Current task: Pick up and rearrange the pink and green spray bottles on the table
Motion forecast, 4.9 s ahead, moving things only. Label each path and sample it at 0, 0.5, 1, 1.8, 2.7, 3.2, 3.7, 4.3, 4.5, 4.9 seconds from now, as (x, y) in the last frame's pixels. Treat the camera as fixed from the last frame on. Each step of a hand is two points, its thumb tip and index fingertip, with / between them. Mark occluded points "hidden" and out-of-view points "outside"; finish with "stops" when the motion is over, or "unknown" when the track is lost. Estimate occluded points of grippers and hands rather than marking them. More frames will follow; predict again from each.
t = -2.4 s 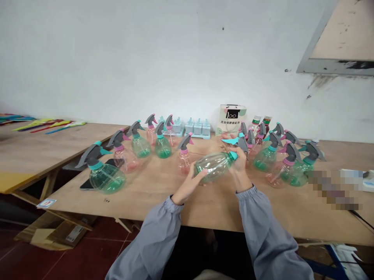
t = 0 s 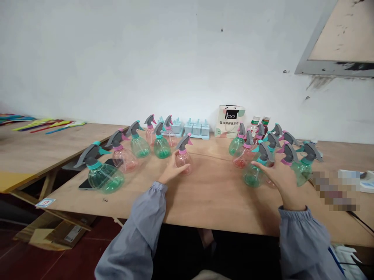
pink spray bottle: (183, 156) (205, 166) (213, 169) (209, 184) (210, 178) (213, 174) (216, 170) (218, 158) (219, 154) (221, 141)
green spray bottle: (162, 143) (162, 143) (160, 140) (179, 158) stops
left hand: (188, 164)/(181, 151) (214, 179)/(201, 161) (170, 143)/(154, 136) (183, 161)/(173, 151) stops
right hand: (252, 162)/(266, 169) (198, 166)/(209, 148) (211, 153)/(208, 148) (215, 162)/(212, 159) (217, 159)/(216, 155) unknown

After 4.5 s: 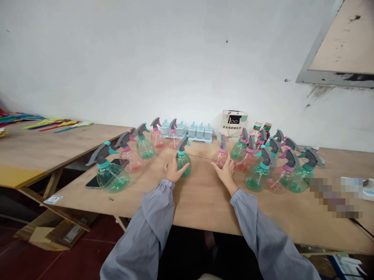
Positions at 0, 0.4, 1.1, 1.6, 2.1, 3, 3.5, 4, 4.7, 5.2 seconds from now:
pink spray bottle: (222, 156) (224, 144) stops
green spray bottle: (183, 159) (183, 160) (193, 161) (208, 172) (209, 171) (203, 170) (202, 169) (202, 170) (216, 163) (231, 160)
pink spray bottle: (174, 135) (174, 135) (174, 135) (174, 135) (172, 136) (182, 161) stops
left hand: (187, 163)/(178, 152) (188, 163)/(179, 152) (197, 169)/(188, 155) (180, 143)/(175, 138) (181, 138)/(176, 134) (189, 166)/(181, 156) unknown
right hand: (212, 162)/(228, 153) (216, 149)/(231, 147) (202, 158)/(210, 148) (207, 157)/(205, 150) (207, 158)/(204, 150) (205, 151)/(201, 149) (208, 149)/(205, 146) (208, 149)/(206, 148) (219, 146)/(218, 143) (230, 144)/(231, 144)

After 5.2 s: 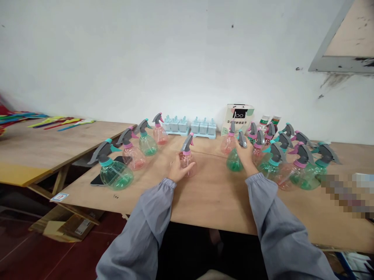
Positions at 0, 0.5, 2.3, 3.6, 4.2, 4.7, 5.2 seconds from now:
pink spray bottle: (187, 158) (187, 158) hidden (209, 179) (219, 176) (241, 169) (241, 167)
green spray bottle: (115, 170) (115, 170) (184, 153) (186, 155) (186, 154) (186, 154) (188, 156)
left hand: (194, 163)/(185, 152) (193, 162)/(184, 152) (190, 150)/(184, 145) (191, 153)/(185, 145) stops
right hand: (236, 140)/(237, 140) (230, 148)/(245, 139) unknown

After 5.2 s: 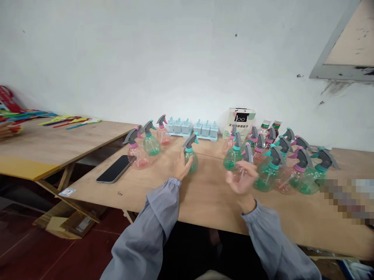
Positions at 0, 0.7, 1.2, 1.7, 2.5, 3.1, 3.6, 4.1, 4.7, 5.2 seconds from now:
green spray bottle: (190, 157) (195, 163) hidden hidden hidden hidden (204, 157) (207, 141) stops
pink spray bottle: (137, 153) (135, 149) (168, 153) (173, 155) (182, 157) (182, 157) (182, 157) (181, 156) (182, 157) (197, 163)
left hand: (192, 156)/(187, 147) (148, 146)/(126, 143) (176, 154)/(168, 148) unknown
right hand: (224, 168)/(238, 160) (198, 151)/(202, 141) (204, 151)/(201, 148) (208, 153)/(204, 150) (208, 154)/(207, 150) (208, 152)/(207, 153) (202, 157)/(213, 149) (205, 151)/(218, 145) (205, 148)/(218, 145) (192, 149)/(195, 137)

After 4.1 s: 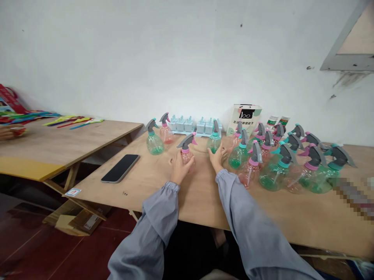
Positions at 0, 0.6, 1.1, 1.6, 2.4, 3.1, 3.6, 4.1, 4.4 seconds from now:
green spray bottle: (214, 139) (213, 130) stops
pink spray bottle: (186, 155) (186, 155) (201, 162) (205, 164) (206, 167) (203, 166) (203, 167) (213, 160) (218, 156)
green spray bottle: (154, 140) (154, 140) (154, 140) (163, 148) (176, 161) stops
left hand: (192, 157)/(184, 150) (190, 157)/(185, 149) (195, 162)/(192, 152) unknown
right hand: (209, 150)/(223, 143) (210, 146)/(223, 143) (197, 147)/(200, 135) (199, 152)/(198, 143) (211, 146)/(208, 142) (211, 146)/(209, 142) (207, 147)/(204, 143) unknown

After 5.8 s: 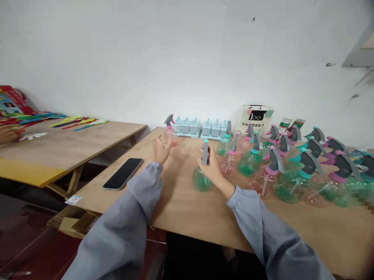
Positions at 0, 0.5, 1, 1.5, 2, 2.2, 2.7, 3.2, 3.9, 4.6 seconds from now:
green spray bottle: (203, 173) (205, 171) (211, 171) (213, 173) (214, 175) (213, 173) (213, 175) (214, 181) (234, 183) (233, 183)
pink spray bottle: (171, 133) (171, 132) (175, 164) (179, 169) (178, 168) (179, 168) (179, 167) (178, 167) (180, 169) (191, 181)
left hand: (172, 141)/(163, 135) (177, 133)/(170, 132) (180, 161)/(175, 154) (183, 165)/(176, 158) (184, 165)/(177, 157) (184, 165)/(177, 157) (184, 165)/(178, 158) (184, 165)/(178, 158) (185, 166)/(176, 155) (185, 160)/(188, 152)
right hand: (197, 159)/(201, 147) (200, 158)/(200, 149) (215, 143)/(213, 143) (218, 146)/(217, 144) (221, 149)/(218, 145) (220, 150)/(217, 145) (223, 149)/(221, 145) (222, 153)/(219, 149) (227, 167)/(234, 156) (229, 168)/(234, 156)

